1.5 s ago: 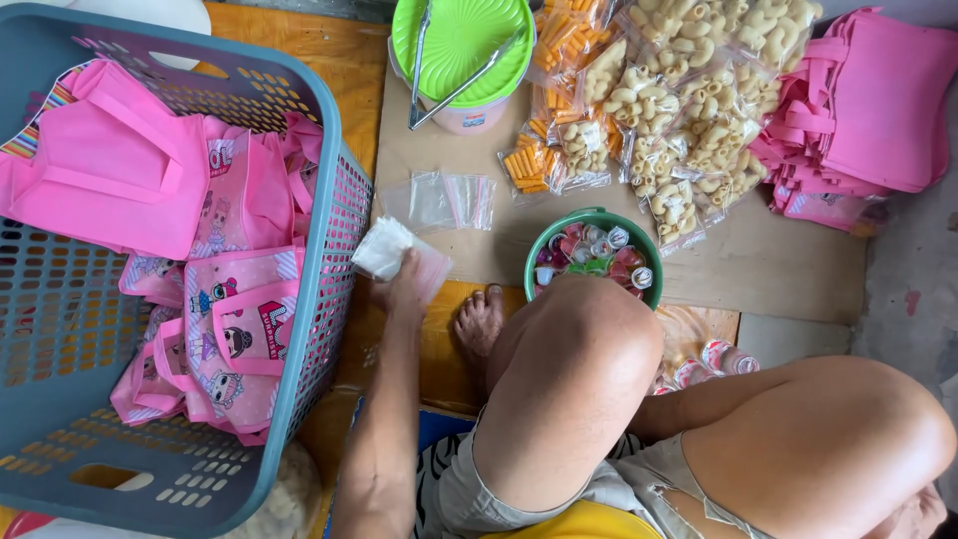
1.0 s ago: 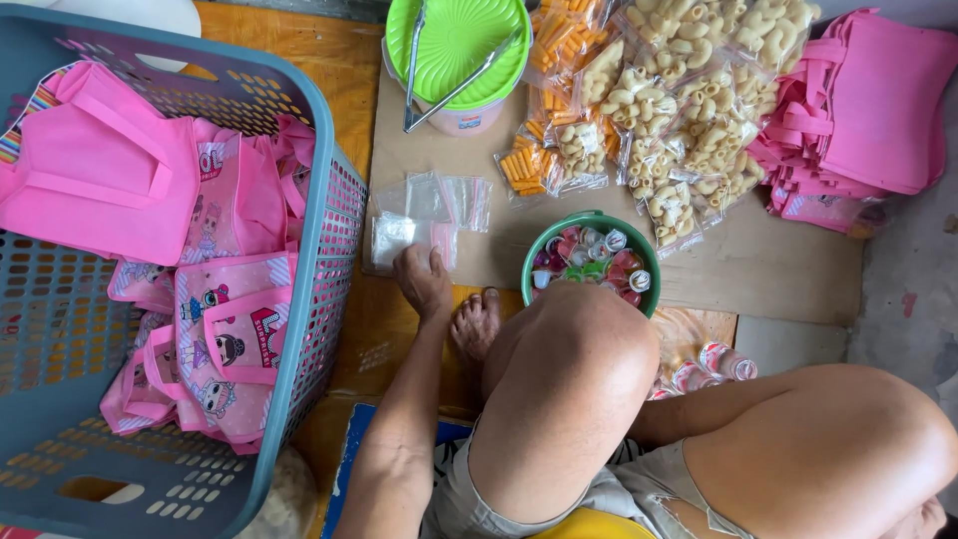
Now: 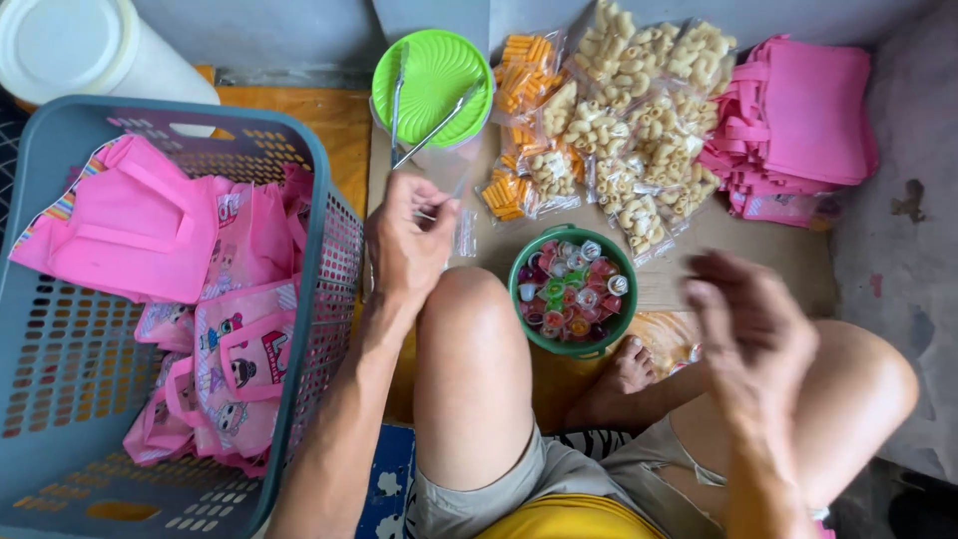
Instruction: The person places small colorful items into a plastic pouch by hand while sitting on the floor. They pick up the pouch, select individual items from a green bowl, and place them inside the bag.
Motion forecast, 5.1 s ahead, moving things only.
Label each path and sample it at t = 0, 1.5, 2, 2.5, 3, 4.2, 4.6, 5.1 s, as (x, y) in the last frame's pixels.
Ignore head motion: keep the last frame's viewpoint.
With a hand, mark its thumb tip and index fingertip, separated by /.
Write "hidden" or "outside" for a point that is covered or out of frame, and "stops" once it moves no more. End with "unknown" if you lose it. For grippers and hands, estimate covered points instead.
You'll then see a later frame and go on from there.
clear zip pouch: (439, 187) (559, 241) (548, 233) (521, 236) (509, 237) (518, 236) (522, 234) (545, 222)
green jelly cup: hidden hidden hidden (556, 279) (561, 270) (528, 243) (538, 241) (557, 226)
left hand: (448, 201)/(430, 196) (517, 196)/(533, 195) (573, 232)/(562, 221) (545, 226)/(537, 232) (530, 229)/(521, 234) (533, 216)/(524, 223) (542, 218)/(535, 224) (557, 218)/(562, 230)
right hand: (710, 279)/(727, 253) (569, 251)/(583, 232) (597, 244)/(596, 239) (557, 280)/(559, 264) (570, 268)/(562, 273) (559, 315)/(562, 310) (569, 275)/(573, 268) (556, 264)/(560, 259)

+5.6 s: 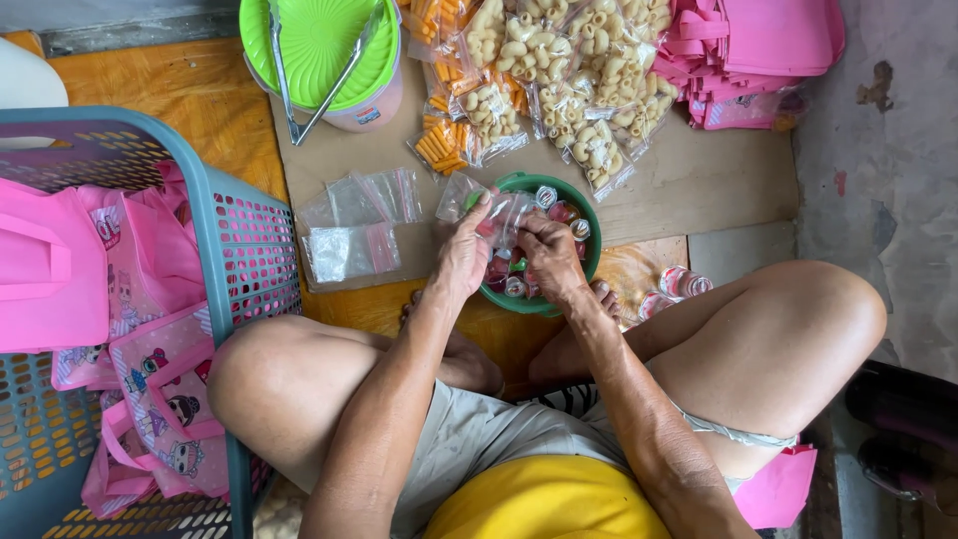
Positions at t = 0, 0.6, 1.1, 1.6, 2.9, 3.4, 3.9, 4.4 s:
clear zip pouch: (479, 208) (464, 208) (463, 211) (476, 209) (487, 210) (541, 247) (529, 232) (528, 232)
green jelly cup: (473, 201) (449, 201) (445, 203) (461, 203) (467, 200) (529, 264) (512, 256) (515, 257)
red jelly cup: (486, 226) (469, 222) (466, 224) (481, 225) hidden (553, 249) (537, 243) (538, 243)
left hand: (491, 196)/(486, 192) (468, 188)/(463, 188) (466, 190)/(456, 193) (485, 197)/(470, 205) (487, 195)/(487, 191) (532, 206)/(533, 201) (511, 197)/(515, 202) (514, 201)/(516, 207)
right hand: (514, 230)/(505, 227) (504, 263)/(499, 257) (516, 264)/(509, 259) (527, 222)/(526, 226) (527, 217)/(521, 220) (551, 215)/(579, 185) (563, 206)/(580, 192) (556, 208)/(576, 197)

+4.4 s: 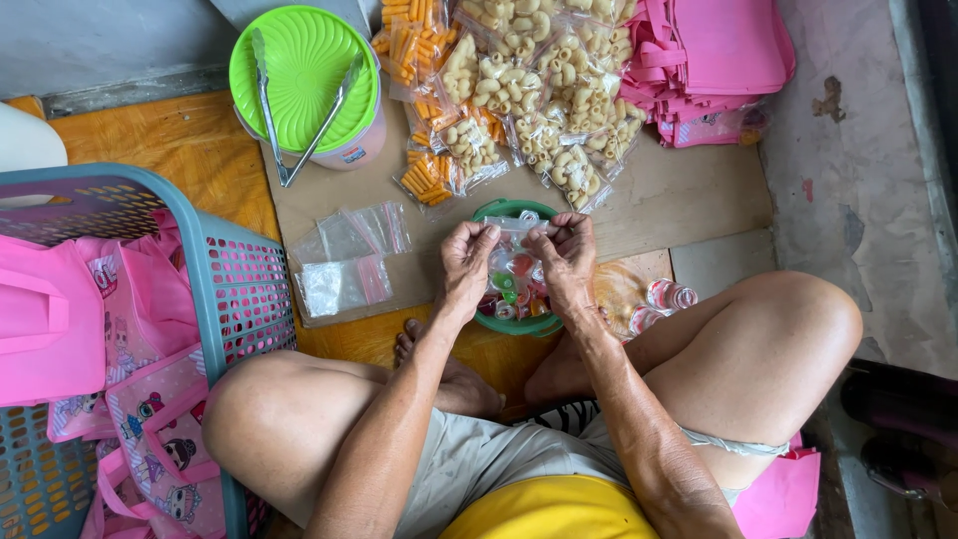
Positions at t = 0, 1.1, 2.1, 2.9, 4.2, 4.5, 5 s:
clear zip pouch: (512, 256) (515, 261) (513, 262) (514, 264) (514, 271) (515, 271) (537, 276)
left hand: (496, 227)/(499, 232) (505, 239)/(491, 221) (504, 235)/(489, 220) (506, 240)/(492, 227) (515, 247)/(497, 225) (515, 252)/(504, 232) (525, 267)/(517, 251)
right hand: (536, 231)/(554, 219) (531, 236)/(547, 226) (535, 235)/(552, 228) (525, 238)/(543, 231) (523, 245)/(536, 240) (527, 245)/(540, 242) (561, 252)/(576, 255)

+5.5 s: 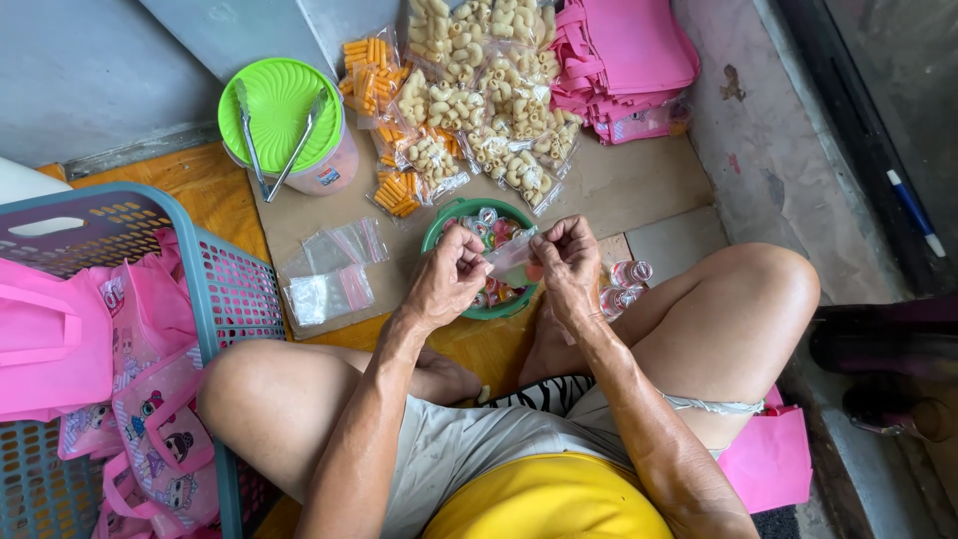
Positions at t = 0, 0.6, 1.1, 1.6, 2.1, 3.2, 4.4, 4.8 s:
clear zip pouch: (512, 262) (526, 307) (485, 302) (597, 204) (644, 159) stops
green jelly cup: hidden hidden (480, 331) (583, 201) (641, 143) stops
red jelly cup: hidden (546, 340) (577, 256) (596, 206) hidden hidden hidden hidden
left hand: (483, 268)/(481, 252) (510, 302)/(511, 305) (466, 277)/(460, 288) (406, 232)/(405, 235) (359, 273)/(349, 277) (342, 283)/(346, 293) (457, 261)/(452, 274) (463, 260)/(455, 264)
right hand: (536, 237)/(550, 238) (560, 282)/(570, 280) (494, 282)/(496, 273) (575, 207)/(584, 217) (526, 271)/(536, 259) (522, 267)/(531, 253) (474, 256)/(473, 252) (469, 280)/(471, 265)

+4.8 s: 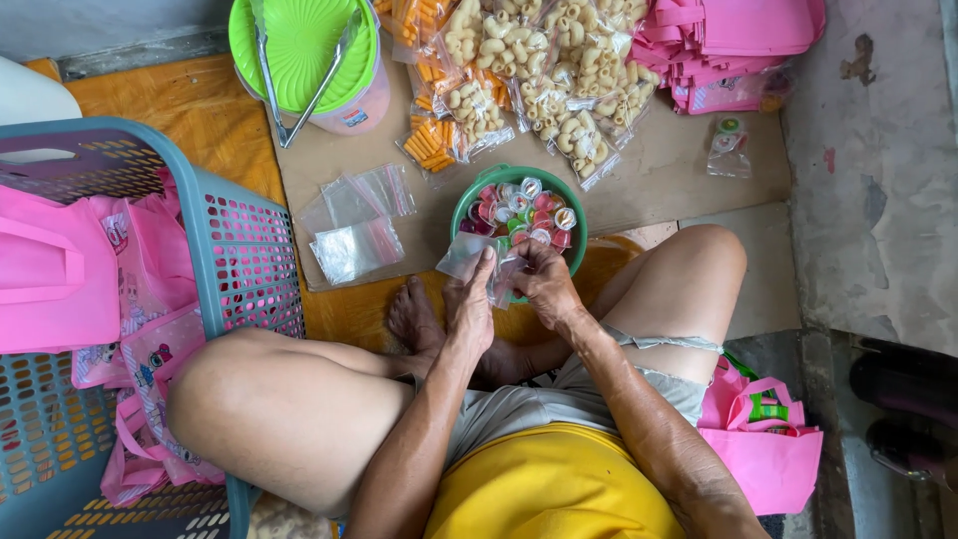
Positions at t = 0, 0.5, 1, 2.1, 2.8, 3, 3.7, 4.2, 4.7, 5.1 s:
clear zip pouch: (477, 264) (460, 257) (481, 251) (471, 243) (446, 249) (448, 250) (461, 254) (464, 256) (465, 253) (445, 255)
green jelly cup: hidden hidden hidden (492, 250) (455, 244) (455, 243) (468, 245) (466, 247) (467, 244) (443, 244)
purple jelly cup: hidden hidden hidden hidden hidden hidden (507, 260) (497, 261) (491, 262) (466, 257)
left hand: (501, 251)/(489, 249) (469, 242)/(463, 238) (502, 255)/(478, 247) (508, 245)/(481, 231) (473, 235)/(456, 222) (472, 236)/(459, 227) (483, 245)/(474, 235) (482, 240)/(477, 234) (488, 240)/(484, 230) (457, 235)/(461, 233)
right hand: (503, 272)/(508, 255) (526, 267)/(522, 254) (515, 267)/(516, 258) (501, 263)/(508, 256) (497, 273)/(496, 256) (489, 283)/(485, 277) (514, 250)/(508, 256) (504, 258)/(503, 256) (495, 272)/(491, 257) (515, 260)/(513, 250)

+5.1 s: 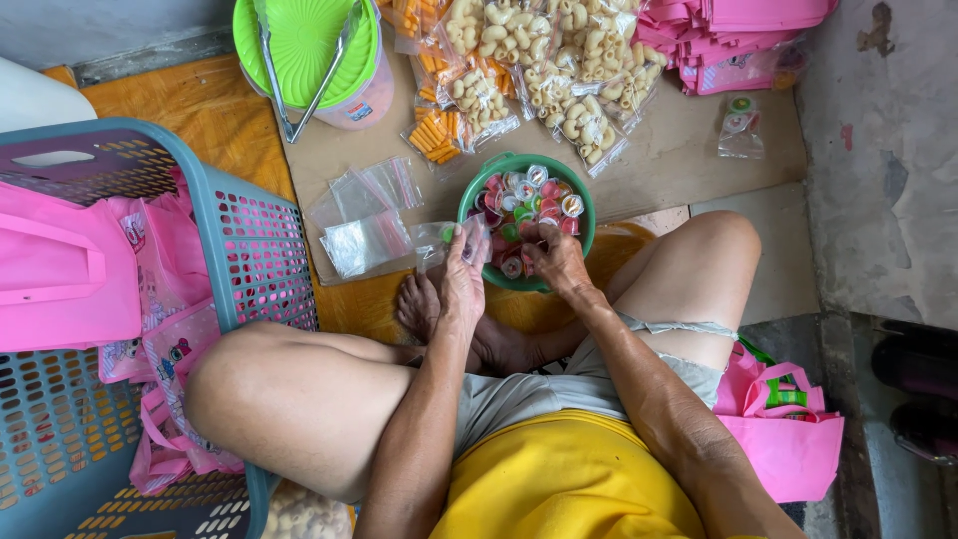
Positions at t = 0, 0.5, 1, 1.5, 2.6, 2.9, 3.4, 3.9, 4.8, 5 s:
clear zip pouch: (452, 244) (451, 247) (457, 248) (458, 247) (484, 240) (482, 242) (486, 244) (532, 262) stops
green jelly cup: (449, 234) (447, 237) (453, 237) (453, 238) (479, 230) (466, 232) (464, 236) (536, 281) (524, 281) (526, 280)
left hand: (463, 224)/(467, 222) (454, 227)/(463, 223) (465, 227)/(473, 225) (466, 227)/(471, 229) (501, 234)/(492, 226) (500, 234)/(494, 225) (483, 233)/(483, 226) (516, 238)/(520, 230) (521, 238)/(519, 247) (525, 239)/(521, 249)
right hand: (522, 248)/(520, 238) (541, 240)/(544, 228) (557, 233)/(557, 228) (520, 239)/(522, 228) (513, 251)/(515, 240) (521, 259)/(512, 255) (529, 252)/(512, 253) (550, 236)/(554, 227) (548, 234)/(558, 225) (549, 234)/(561, 223)

